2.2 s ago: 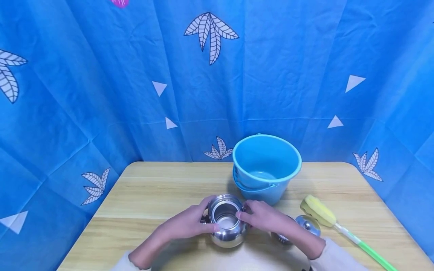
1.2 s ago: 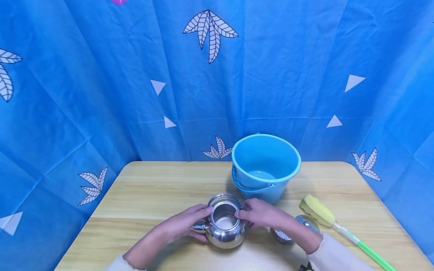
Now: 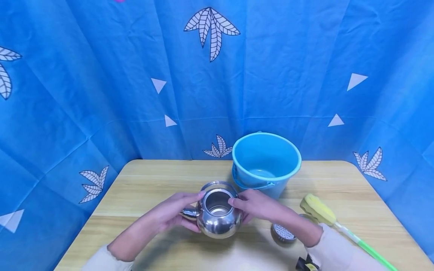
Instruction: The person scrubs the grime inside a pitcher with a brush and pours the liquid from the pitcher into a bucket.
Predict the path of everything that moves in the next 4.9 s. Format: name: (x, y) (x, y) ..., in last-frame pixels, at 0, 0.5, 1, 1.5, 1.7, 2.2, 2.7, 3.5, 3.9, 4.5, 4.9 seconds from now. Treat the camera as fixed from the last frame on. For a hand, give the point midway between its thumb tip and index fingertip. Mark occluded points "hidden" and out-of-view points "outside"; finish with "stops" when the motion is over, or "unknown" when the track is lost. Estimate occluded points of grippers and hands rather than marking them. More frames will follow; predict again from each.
stainless steel pitcher: (219, 212) (215, 203) (219, 183) (235, 159) (242, 152) (258, 146) (268, 148) (273, 150) (271, 150) stops
left hand: (203, 198) (198, 188) (203, 170) (218, 148) (226, 142) (242, 137) (254, 137) (257, 138) stops
right hand: (228, 207) (226, 199) (231, 180) (247, 157) (254, 151) (268, 141) (279, 143) (284, 148) (283, 147) stops

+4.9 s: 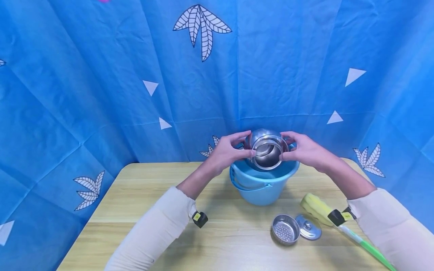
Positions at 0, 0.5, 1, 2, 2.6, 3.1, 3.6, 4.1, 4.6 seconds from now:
stainless steel pitcher: (267, 149) (267, 148) (268, 147) (268, 146) (270, 144) (270, 143) (272, 141) stops
left hand: (251, 142) (253, 143) (253, 145) (253, 146) (255, 146) (256, 147) (257, 147) (259, 149) (260, 150)
right hand: (278, 145) (278, 145) (278, 145) (279, 146) (281, 147) (282, 146) (285, 146) stops

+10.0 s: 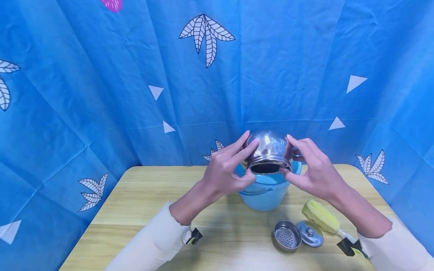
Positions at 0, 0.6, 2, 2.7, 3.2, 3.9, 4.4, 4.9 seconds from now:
stainless steel pitcher: (268, 152) (261, 165) (239, 195) (234, 210) (233, 219) (234, 229) stops
left hand: (251, 154) (243, 163) (222, 185) (219, 195) (219, 203) (221, 212) stops
right hand: (284, 154) (276, 165) (251, 192) (244, 207) (242, 216) (244, 222) (241, 228) (241, 227)

